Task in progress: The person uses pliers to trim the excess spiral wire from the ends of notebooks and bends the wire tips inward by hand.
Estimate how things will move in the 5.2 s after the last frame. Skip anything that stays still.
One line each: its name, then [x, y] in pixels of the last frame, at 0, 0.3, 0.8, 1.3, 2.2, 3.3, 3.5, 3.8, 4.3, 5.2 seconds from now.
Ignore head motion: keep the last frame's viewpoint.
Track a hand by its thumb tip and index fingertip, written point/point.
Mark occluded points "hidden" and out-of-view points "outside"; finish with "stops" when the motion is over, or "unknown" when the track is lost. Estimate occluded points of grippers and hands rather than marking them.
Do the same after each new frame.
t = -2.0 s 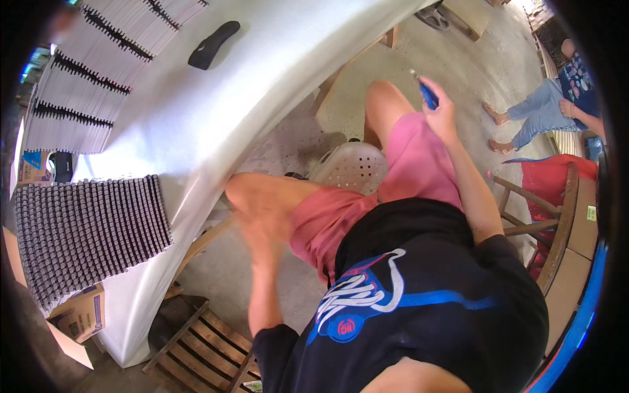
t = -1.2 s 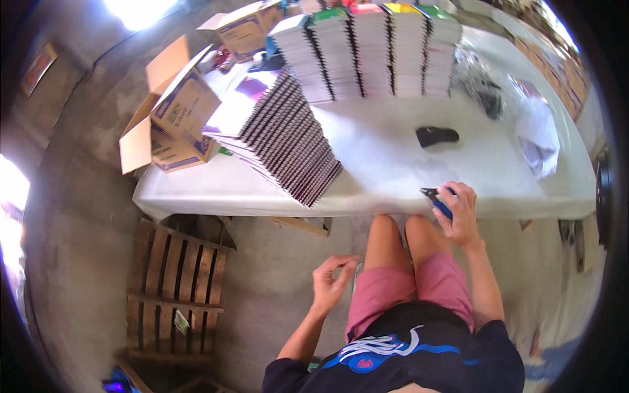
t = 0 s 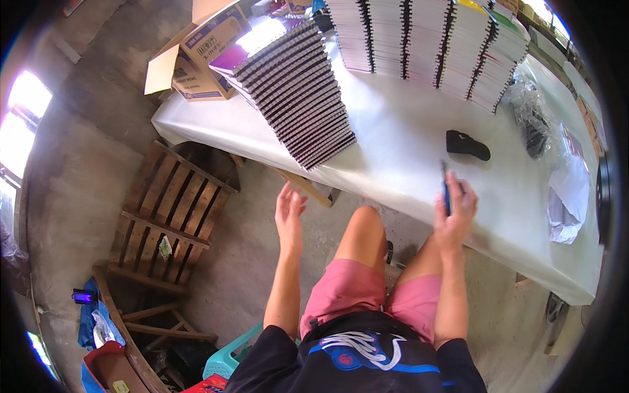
blue-handled pliers: [446, 192] [342, 190] [327, 184] [328, 185] [324, 182] stops
left hand: [296, 194]/[290, 183] [284, 165]/[295, 164] [275, 165]/[290, 163] [293, 176]/[290, 166] [300, 177]/[292, 167] [299, 171]/[298, 170] [298, 171]/[298, 169] [296, 170]/[298, 170] [293, 167]/[298, 170] [291, 164]/[298, 170]
right hand: [440, 195]/[448, 174] [343, 207]/[334, 186] [327, 202]/[319, 181] [331, 206]/[324, 181] [324, 197]/[319, 178] [317, 198]/[318, 177] [312, 194]/[312, 177] [320, 196]/[319, 172] [317, 194]/[319, 175] [315, 190]/[316, 172]

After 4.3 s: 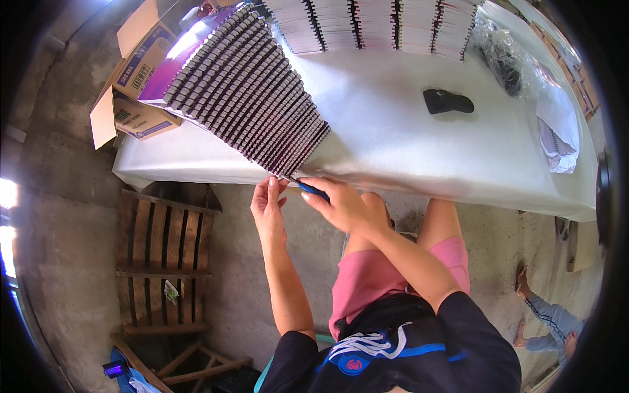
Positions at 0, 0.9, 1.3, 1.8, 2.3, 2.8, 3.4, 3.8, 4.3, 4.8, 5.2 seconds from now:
blue-handled pliers: [309, 189] [308, 186] [303, 185] [302, 183] [299, 186] [296, 179] [296, 180] [297, 183] [295, 178] [302, 179] [291, 181]
left hand: [271, 178]/[277, 178] [268, 176]/[277, 179] [268, 175]/[278, 179] [262, 172]/[276, 175] [265, 170]/[277, 176] [264, 172]/[277, 177] [260, 170]/[278, 176] [254, 169]/[277, 176] stops
right hand: [307, 199]/[302, 178] [304, 197]/[298, 176] [304, 198]/[295, 174] [305, 197]/[298, 171] [295, 197]/[286, 175] [300, 190]/[288, 167] [295, 192]/[288, 171] [297, 193]/[294, 169] [298, 190]/[289, 166] [300, 190]/[294, 164] [289, 192]/[284, 166]

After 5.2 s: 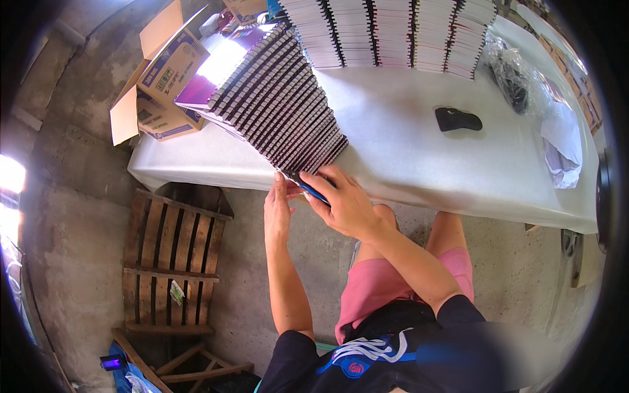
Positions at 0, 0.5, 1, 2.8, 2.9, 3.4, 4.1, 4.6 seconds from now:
blue-handled pliers: [311, 190] [308, 184] [304, 185] [301, 179] [304, 185] [302, 175] [301, 173] [305, 171]
left hand: [276, 172]/[295, 184] [263, 170]/[283, 183] [264, 165]/[284, 179] [262, 162]/[279, 175] [264, 163]/[279, 175] [261, 159]/[275, 172] [255, 156]/[269, 169] [251, 155]/[269, 165]
right hand: [308, 200]/[305, 175] [308, 197]/[304, 171] [301, 201]/[298, 177] [301, 193]/[298, 165] [299, 188]/[293, 169] [304, 187]/[299, 161] [299, 187]/[295, 161] [302, 184]/[301, 155]

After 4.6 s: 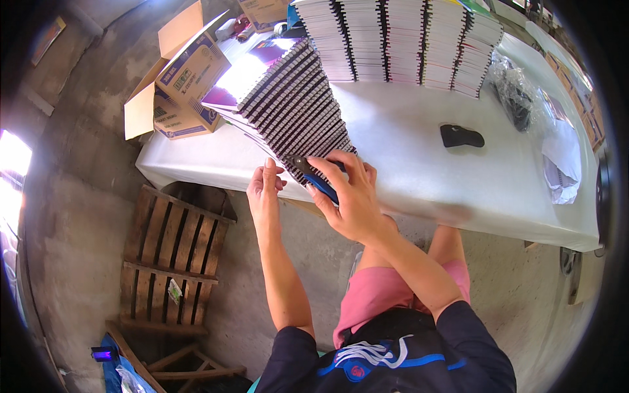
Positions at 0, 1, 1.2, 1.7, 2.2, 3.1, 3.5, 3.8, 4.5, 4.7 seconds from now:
blue-handled pliers: [317, 178] [314, 175] [311, 174] [319, 174] [310, 166] [306, 168] [307, 165] [306, 168] [304, 162] [301, 172]
left hand: [267, 159]/[281, 171] [239, 152]/[237, 143] [235, 144]/[237, 125] [196, 159]/[173, 125] [200, 121]/[214, 91] [219, 114]/[218, 94] [218, 114]/[217, 93] [219, 116]/[216, 95] stops
right hand: [314, 190]/[315, 162] [310, 184]/[308, 157] [310, 184]/[306, 160] [314, 187]/[315, 159] [308, 181]/[304, 154] [303, 182]/[301, 152] [306, 180]/[300, 152] [301, 181]/[300, 155] [301, 174]/[299, 145] [306, 165]/[295, 165]

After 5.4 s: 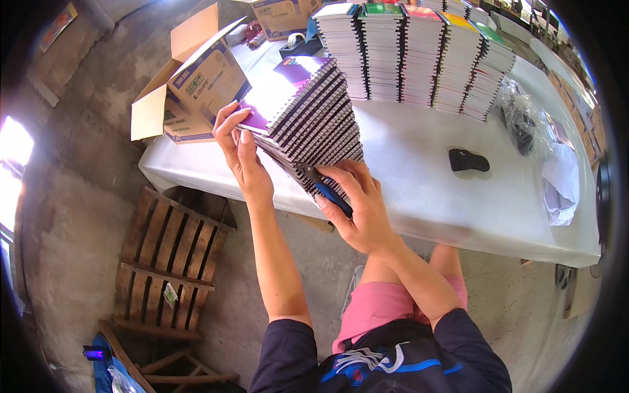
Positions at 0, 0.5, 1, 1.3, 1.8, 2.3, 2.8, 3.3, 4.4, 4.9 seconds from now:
blue-handled pliers: [327, 189] [322, 192] [324, 183] [326, 183] [327, 186] [321, 181] [322, 175] [318, 174] [315, 170] [325, 172]
right hand: [322, 201]/[325, 171] [327, 195]/[316, 186] [321, 194]/[322, 163] [321, 196]/[320, 167] [318, 200]/[318, 173] [314, 193]/[317, 162] [320, 189]/[321, 157] [317, 190]/[316, 159] [313, 184]/[311, 153] [321, 182]/[318, 159]

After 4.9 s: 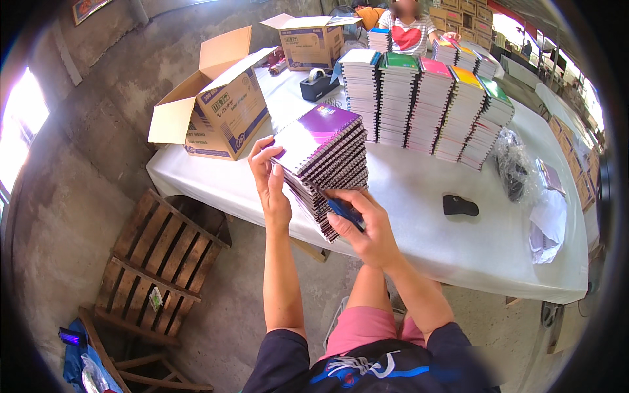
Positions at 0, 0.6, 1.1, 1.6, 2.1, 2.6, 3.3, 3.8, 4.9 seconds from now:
blue-handled pliers: [339, 208] [328, 203] [396, 203] [446, 217] stops
stack of purple spiral notebooks: [321, 160] [321, 160] [321, 160] [321, 160] [315, 175] [341, 172] [325, 177] [335, 174] [333, 167]
left hand: [277, 167]/[276, 149] [278, 170]/[277, 151] [275, 166]/[278, 147] [238, 154]/[249, 131] [301, 193]/[315, 196] [312, 202]/[333, 195] [327, 240]/[289, 230] [313, 242]/[303, 234] [298, 132]/[309, 116]
right hand: [334, 216]/[332, 196] [326, 217]/[325, 194] [393, 214]/[398, 192] [398, 231]/[413, 209] [355, 206]/[358, 206] [363, 192]/[349, 191] [381, 173]/[366, 178] [379, 199]/[359, 198] [415, 116]/[377, 96]

